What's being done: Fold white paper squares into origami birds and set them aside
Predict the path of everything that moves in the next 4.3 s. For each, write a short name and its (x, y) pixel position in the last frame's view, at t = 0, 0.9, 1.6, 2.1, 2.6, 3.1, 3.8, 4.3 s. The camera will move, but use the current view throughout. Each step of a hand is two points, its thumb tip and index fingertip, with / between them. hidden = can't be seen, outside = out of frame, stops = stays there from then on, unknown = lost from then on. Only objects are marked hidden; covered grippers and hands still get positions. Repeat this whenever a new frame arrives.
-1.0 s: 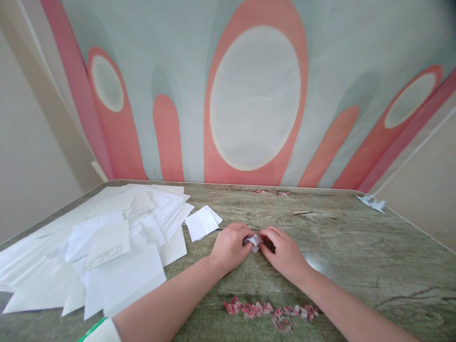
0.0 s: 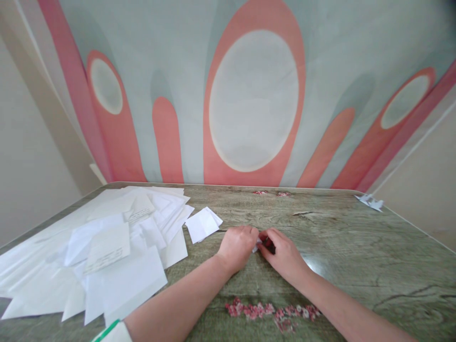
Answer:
right hand: (263, 246)/(261, 244) (262, 246)/(259, 240) (264, 239)/(260, 240) (260, 240)/(256, 241) stops

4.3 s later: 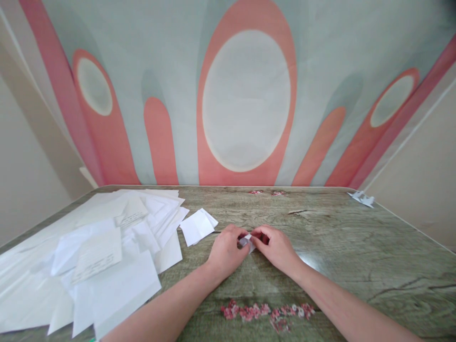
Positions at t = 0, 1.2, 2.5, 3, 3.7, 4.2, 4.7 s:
left hand: (247, 243)/(249, 238) (252, 248)/(254, 239) (250, 248)/(252, 245) (251, 249)/(253, 244) (252, 245)/(252, 243) (251, 244)/(252, 247) (255, 253)/(255, 245)

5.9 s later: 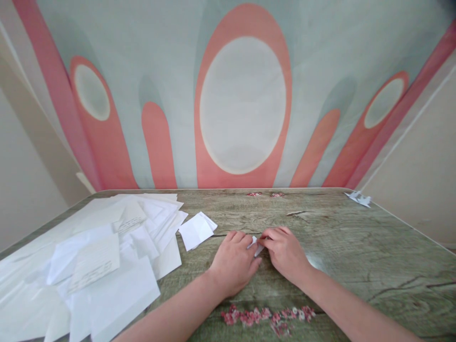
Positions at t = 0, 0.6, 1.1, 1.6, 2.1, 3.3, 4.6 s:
left hand: (262, 260)/(259, 249) (263, 264)/(262, 247) (259, 279)/(257, 260) (318, 330)/(312, 300) (336, 330)/(359, 309) (251, 257)/(253, 240) (245, 247)/(243, 245)
right hand: (267, 243)/(257, 247) (265, 245)/(262, 249) (268, 246)/(260, 246) (263, 245)/(261, 250) (264, 244)/(260, 249) (260, 246)/(252, 240) (253, 241)/(251, 240)

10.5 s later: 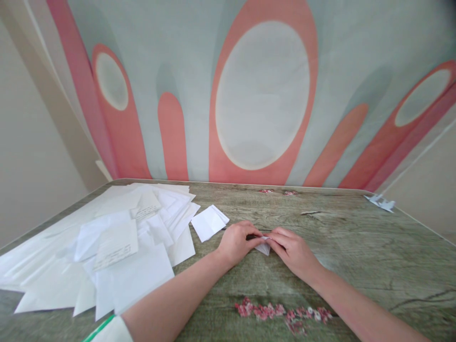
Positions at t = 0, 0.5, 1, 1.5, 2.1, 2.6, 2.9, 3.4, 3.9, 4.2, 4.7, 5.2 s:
small folded white origami paper: (264, 245) (263, 246) (263, 244) (263, 245) (263, 243) (262, 242) (260, 240) (261, 240) (269, 237) (270, 238) (269, 240) (270, 241)
left hand: (265, 241)/(265, 239) (263, 239)/(264, 239) (261, 239)/(264, 238) (264, 236)/(266, 238) (263, 236)/(264, 238) (261, 235)/(264, 237) (254, 238)/(262, 236) (256, 239)/(264, 236) (258, 236)/(262, 235) (263, 236)/(266, 235) stops
right hand: (269, 241)/(262, 240) (269, 239)/(263, 242) (270, 239)/(262, 237) (271, 238)/(263, 238) (271, 239)/(266, 233) (266, 239)/(263, 242) (265, 240)/(261, 242) (261, 239)/(261, 242) (269, 235)/(270, 239) (270, 235)/(270, 239) (271, 238)/(269, 242) (273, 241)/(273, 244)

